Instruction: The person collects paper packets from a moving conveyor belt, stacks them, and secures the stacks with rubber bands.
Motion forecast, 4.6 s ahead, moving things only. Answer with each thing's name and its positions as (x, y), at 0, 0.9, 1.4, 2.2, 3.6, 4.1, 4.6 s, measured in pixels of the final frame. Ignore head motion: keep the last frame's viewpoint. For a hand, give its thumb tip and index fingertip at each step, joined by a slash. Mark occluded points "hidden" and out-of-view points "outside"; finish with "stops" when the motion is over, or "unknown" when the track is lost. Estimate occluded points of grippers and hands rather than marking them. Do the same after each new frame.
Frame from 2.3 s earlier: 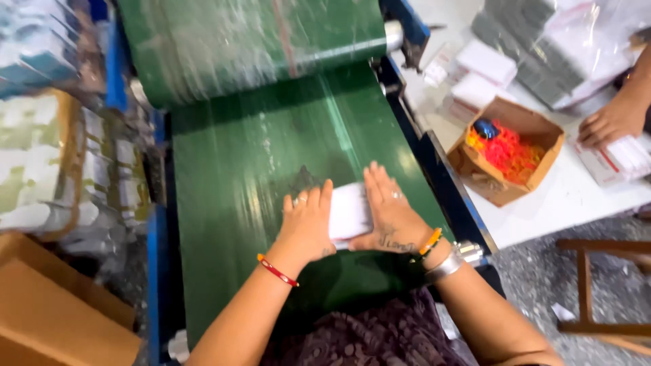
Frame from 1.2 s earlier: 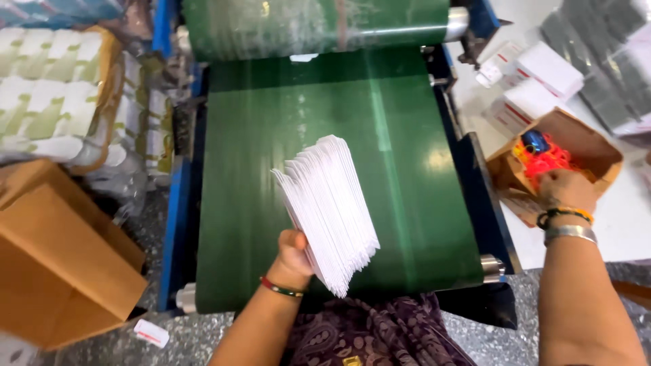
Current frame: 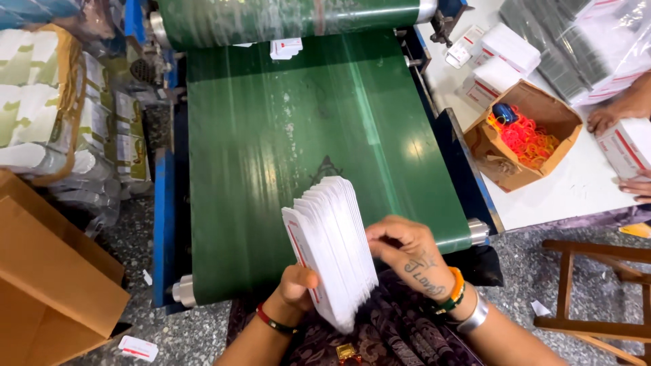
stack of white paper packets: (332, 249) (349, 207) (306, 183) (316, 197) hidden (571, 179) (571, 179)
stack of white paper packets: (243, 45) (243, 45) (243, 45) (243, 45) (252, 80) (272, 122) (331, 185)
red rubber band: hidden (377, 249) (331, 223) hidden hidden hidden hidden
left hand: (314, 281)/(352, 246) (358, 248)/(334, 190) (316, 194)/(318, 168) (287, 202)/(268, 168) (236, 100)/(231, 100) (248, 161)/(242, 162) (321, 210)/(327, 207)
right hand: (374, 237)/(369, 229) (402, 313)/(370, 254) (402, 261)/(386, 223) (346, 213)/(354, 161) unknown

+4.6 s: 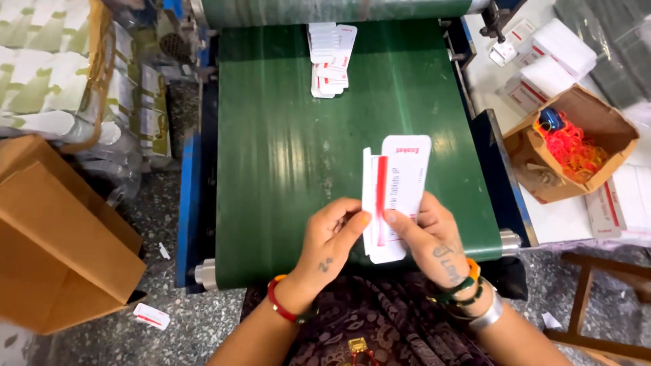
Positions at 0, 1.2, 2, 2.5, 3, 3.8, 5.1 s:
stack of white paper packets: (396, 197) (410, 223) (435, 214) (445, 193) (408, 157) (367, 116) (407, 202)
small pile of red-striped packets: (330, 80) (330, 80) (330, 80) (330, 80) (340, 118) (344, 136) hidden
left hand: (363, 214)/(368, 210) (384, 240)/(389, 233) (412, 239)/(406, 250) (413, 292)/(407, 286) (330, 115)/(307, 107) (339, 159)/(334, 151) (369, 200)/(363, 189)
right hand: (392, 215)/(387, 198) (412, 241)/(410, 209) (427, 219)/(441, 183) (439, 199)/(449, 169) (407, 165)/(423, 142) (354, 126)/(371, 117) (407, 196)/(405, 185)

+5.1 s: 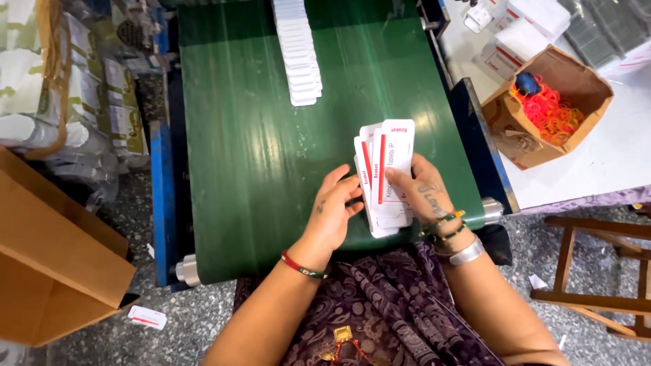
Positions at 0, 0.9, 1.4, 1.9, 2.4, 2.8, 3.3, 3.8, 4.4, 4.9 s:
stack of white paper packets: (387, 177) (370, 190) (373, 190) (408, 186) (363, 187) (381, 186) (456, 151) (476, 149) (376, 171) (422, 178)
few red-striped white packets: hidden hidden hidden (329, 181) (341, 174) (341, 170) (438, 102) (549, 17) stops
left hand: (351, 179)/(345, 169) (361, 188)/(365, 160) (348, 182)/(367, 168) (292, 149)/(323, 132) (305, 163)/(362, 151) (320, 159)/(360, 144) (322, 157)/(332, 136) (302, 282)/(364, 242) (347, 180)/(344, 152) (409, 11)/outside
right hand: (388, 172)/(386, 161) (368, 202)/(369, 173) (363, 197)/(372, 164) (404, 191)/(397, 161) (358, 199)/(368, 172) (380, 189)/(380, 160) (458, 146)/(461, 118) (472, 153)/(481, 118) (373, 189)/(376, 164) (413, 189)/(416, 159)

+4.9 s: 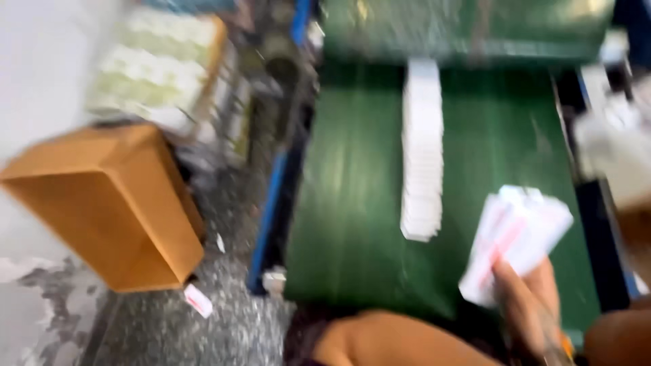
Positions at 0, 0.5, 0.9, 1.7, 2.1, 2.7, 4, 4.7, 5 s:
stack of white paper packets: (514, 244) (507, 244) (491, 225) (457, 98) (468, 127) (490, 194) (436, 208) (415, 201) (461, 224)
bunch of overlapping white packets: (422, 153) (422, 153) (422, 153) (422, 97) (420, 130) (512, 136) hidden hidden hidden
right hand: (501, 253)/(510, 221) (498, 254)/(509, 234) (488, 236)/(481, 216) (458, 101)/(443, 96) (471, 129)/(462, 119) (474, 224)/(514, 189) (449, 244)/(463, 175) (426, 236)/(428, 176) (461, 251)/(471, 202)

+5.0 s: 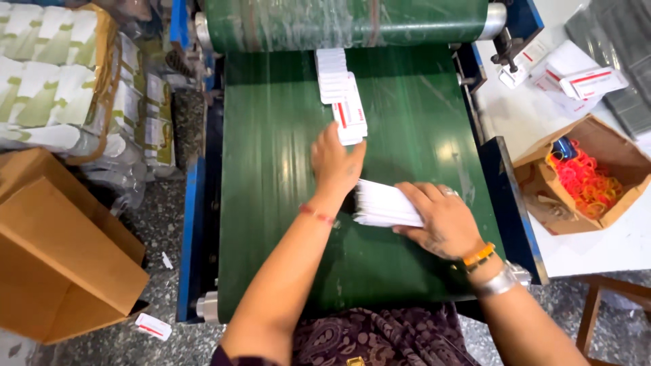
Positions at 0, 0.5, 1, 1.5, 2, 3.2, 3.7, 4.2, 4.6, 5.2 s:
stack of white paper packets: (392, 205) (393, 211) (384, 228) (359, 208) (366, 207) (361, 187) (363, 194) (338, 191) (351, 186) (412, 200)
thin pile of red-striped packets: (350, 117) (355, 116) (346, 137) hidden hidden hidden hidden hidden hidden hidden
left hand: (356, 136)/(330, 125) (354, 126)/(321, 118) (334, 147)/(325, 139) (350, 168)/(347, 161) (329, 78)/(336, 81) (367, 217)/(358, 157) (345, 221)/(350, 161) (336, 227)/(312, 158) (337, 173)/(326, 135) (328, 88)/(329, 92)
right hand: (396, 230)/(397, 183) (401, 235)/(399, 187) (398, 251)/(388, 202) (375, 231)/(362, 172) (382, 229)/(364, 179) (366, 218)/(363, 156) (385, 201)/(389, 150) (356, 224)/(351, 164) (366, 212)/(364, 160) (420, 227)/(427, 175)

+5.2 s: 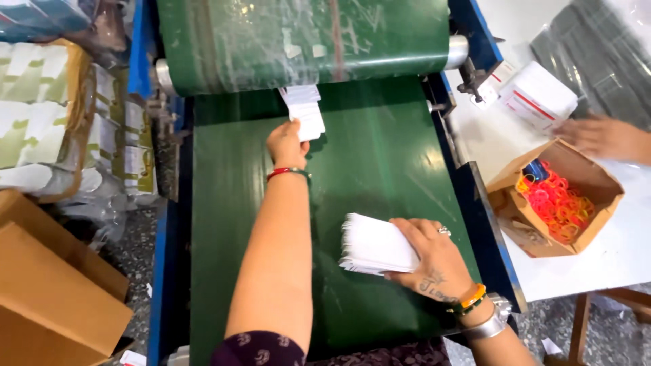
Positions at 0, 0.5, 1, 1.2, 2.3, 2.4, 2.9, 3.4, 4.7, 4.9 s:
stack of white paper packets: (380, 246) (337, 266) (357, 262) (355, 263) (352, 258) (351, 257) (369, 309) (390, 365) (355, 280) (316, 269)
yellow rubber band: hidden hidden hidden hidden hidden hidden hidden (424, 254) (379, 340) (361, 342)
left hand: (295, 118)/(297, 121) (309, 234)/(322, 224) (340, 299)/(334, 226) (338, 296)/(340, 225) (341, 292)/(337, 234) (340, 290)/(336, 233) (346, 351)/(380, 290) outside/(377, 309) (357, 330)/(329, 250) (301, 287)/(326, 249)
right hand: (390, 275)/(395, 219) (356, 296)/(339, 237) (384, 274)/(391, 196) (366, 267)/(372, 209) (545, 185)/(546, 186) (558, 185)/(552, 188) (416, 267)/(414, 259) (426, 245)/(421, 244) outside/(378, 363) outside/(374, 357)

